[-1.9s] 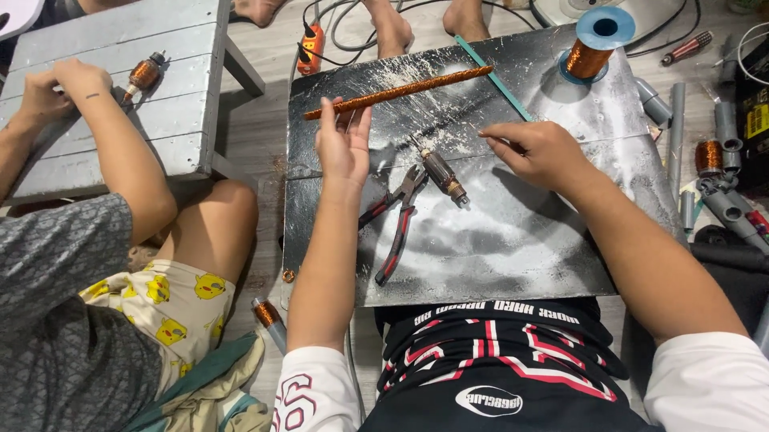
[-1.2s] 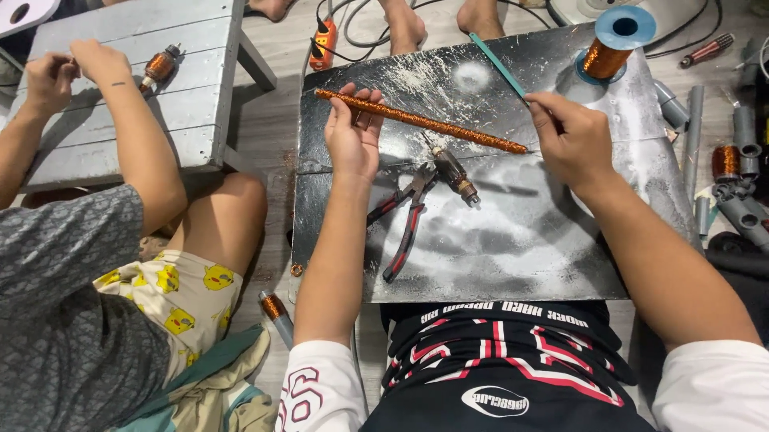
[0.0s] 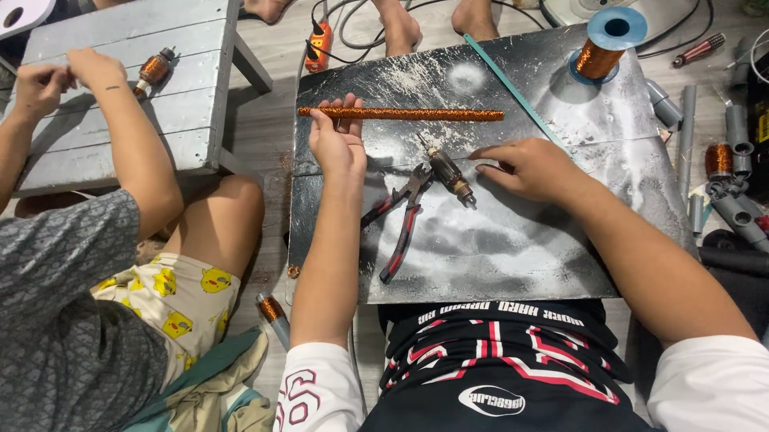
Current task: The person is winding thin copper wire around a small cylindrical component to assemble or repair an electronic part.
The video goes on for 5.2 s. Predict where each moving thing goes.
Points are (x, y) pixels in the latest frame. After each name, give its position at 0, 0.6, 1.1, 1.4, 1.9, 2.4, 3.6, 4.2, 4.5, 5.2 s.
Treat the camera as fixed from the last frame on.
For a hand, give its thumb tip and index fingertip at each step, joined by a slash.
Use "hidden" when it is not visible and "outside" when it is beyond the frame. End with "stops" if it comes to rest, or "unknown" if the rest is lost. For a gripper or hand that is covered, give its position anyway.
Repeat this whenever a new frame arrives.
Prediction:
long rod wound with copper wire: (401, 114) (402, 113) (403, 116) (405, 121) (408, 126) (421, 137) (404, 181) (422, 141) (466, 91) (453, 88)
left hand: (308, 111)/(325, 104) (308, 111)/(325, 104) (308, 110)/(325, 103) (312, 109)/(328, 102) (316, 108)/(332, 101) (332, 106)/(348, 100) (342, 99)/(354, 107) (351, 90)/(394, 86) (455, 148)/(458, 117) (445, 135)/(457, 125)
right hand: (479, 170)/(479, 163) (498, 136)/(499, 118) (508, 124)/(504, 120) (509, 124)/(504, 112) (504, 124)/(504, 117) (490, 143)/(480, 140) (463, 221)/(437, 231) (468, 183)/(454, 191) (467, 169)/(463, 167) (474, 146)/(465, 149)

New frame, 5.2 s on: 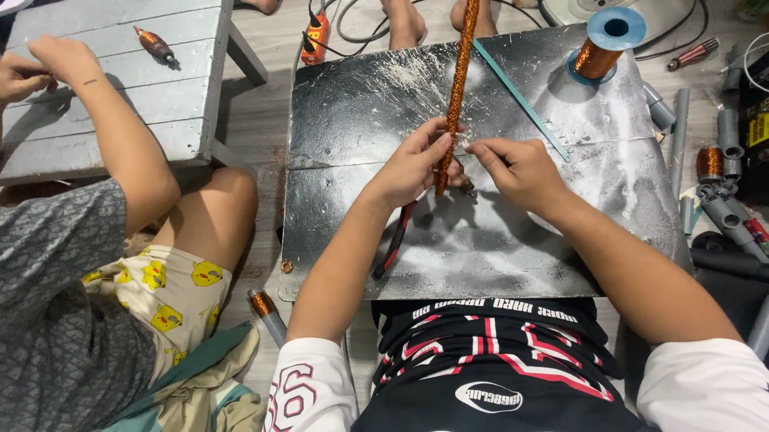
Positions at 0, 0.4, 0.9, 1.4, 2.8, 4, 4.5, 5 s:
long rod wound with copper wire: (458, 86) (460, 90) (458, 87) (453, 86) (427, 82) (425, 86) (411, 88) (424, 87)
left hand: (448, 133)/(460, 124) (438, 121)/(461, 122) (456, 134)/(458, 126) (441, 120)/(457, 113) (442, 131)/(449, 121) (425, 112)/(438, 98) (422, 112)/(425, 92) (413, 109)/(425, 91)
right hand: (477, 146)/(468, 148) (478, 146)/(470, 155) (472, 157)/(466, 164) (470, 159)/(465, 161) (472, 159)/(468, 161) (476, 161)/(473, 157) (479, 156)/(476, 154) (489, 150)/(485, 146)

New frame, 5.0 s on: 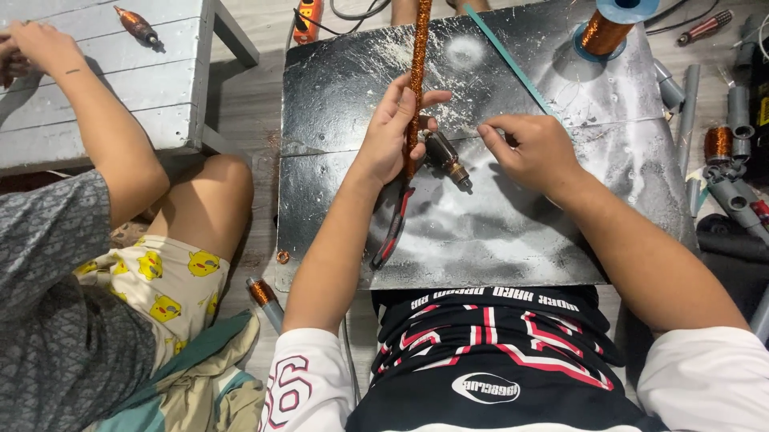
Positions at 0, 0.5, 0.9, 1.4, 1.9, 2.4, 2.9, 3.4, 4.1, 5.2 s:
long rod wound with copper wire: (418, 66) (442, 74) (445, 69) (526, 70) (525, 155) (451, 88) (415, 50) (397, 63) (384, 75) (342, 76)
left hand: (407, 90)/(419, 70) (437, 111)/(448, 104) (452, 125)/(436, 93) (457, 143)/(467, 116) (453, 169)/(462, 155) (415, 111)/(420, 100) (401, 89)/(397, 72) (383, 84)/(409, 80) (381, 88)/(403, 82) (357, 77)/(360, 50)
right hand: (487, 131)/(483, 127) (484, 120)/(490, 126) (484, 120)/(489, 127) (501, 103)/(504, 99) (534, 98)/(563, 94) (512, 124)/(512, 117) (492, 135)/(475, 129) (501, 115)/(493, 111) (524, 86)/(532, 98) (527, 103)/(531, 86)

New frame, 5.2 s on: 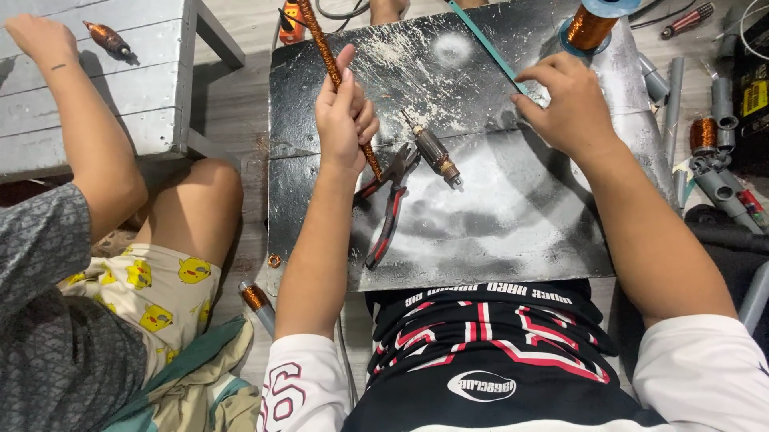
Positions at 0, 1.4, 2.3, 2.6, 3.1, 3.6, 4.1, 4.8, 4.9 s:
long rod wound with copper wire: (333, 72) (292, 80) (272, 90) (309, 78) (363, 83) (363, 99) (363, 97) (342, 98) (343, 97)
left hand: (348, 73)/(351, 46) (306, 77)/(308, 60) (284, 83)/(286, 73) (322, 79)/(328, 70) (364, 102)/(364, 89) (358, 123)/(357, 79) (354, 121)/(359, 93) (333, 128)/(339, 86) (331, 129)/(342, 89)
right hand: (519, 97)/(522, 80) (535, 65)/(535, 91) (672, 9)/(651, 28) (598, 22)/(606, 17) (493, 101)/(492, 62) (494, 95)/(491, 54) (481, 94)/(481, 91) (566, 43)/(550, 66) (565, 44)/(548, 66)

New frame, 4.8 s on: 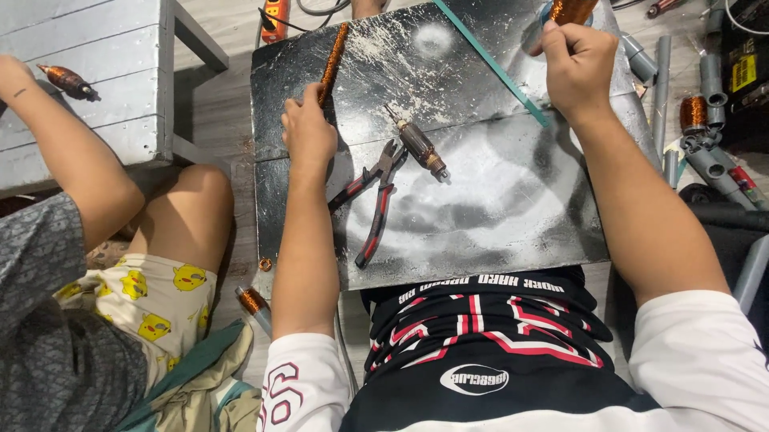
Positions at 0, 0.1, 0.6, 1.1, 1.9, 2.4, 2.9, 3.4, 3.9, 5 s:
left hand: (319, 127)/(322, 84) (317, 128)/(326, 87) (319, 118)/(329, 89) (333, 96)/(334, 87) (419, 130)/(422, 98) (424, 123)/(425, 118) (431, 137)/(435, 147) (427, 127)/(433, 143) (404, 103)/(409, 89) (432, 129)/(431, 122)
right hand: (547, 26)/(532, 50) (546, 27)/(531, 50) (556, 22)/(540, 46) (550, 28)/(537, 51) (487, 90)/(481, 81) (453, 133)/(445, 124) (447, 121)/(446, 124) (464, 94)/(462, 102) (479, 87)/(472, 90) (464, 111)/(461, 107)

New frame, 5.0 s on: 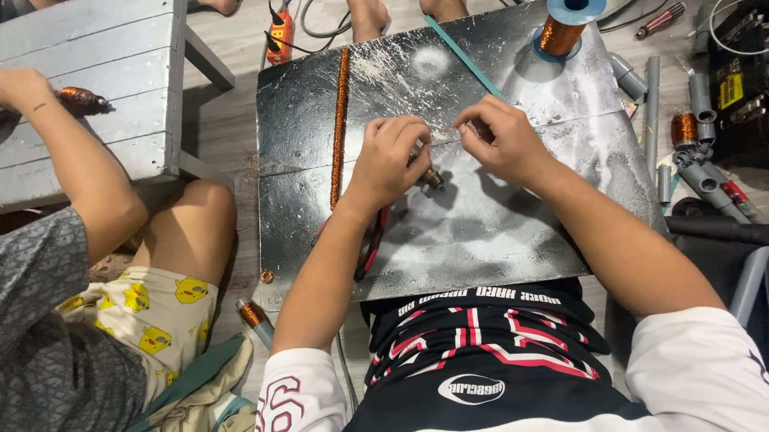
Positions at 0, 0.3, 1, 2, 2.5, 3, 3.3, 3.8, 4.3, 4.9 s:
left hand: (431, 145)/(430, 137) (435, 145)/(433, 138) (433, 143)/(429, 143) (434, 153)/(430, 147) (427, 151)/(423, 149) (424, 130)/(424, 129) (421, 124)/(424, 121) (412, 125)/(422, 116) (431, 133)/(436, 118) (435, 141)/(438, 132)
right hand: (462, 128)/(458, 123) (450, 147)/(445, 141) (452, 142)/(446, 141) (455, 145)/(456, 139) (462, 127)/(470, 127) (461, 125)/(457, 123) (468, 123)/(455, 122) (463, 113)/(467, 125) (455, 127)/(461, 131) (457, 124)/(454, 125)

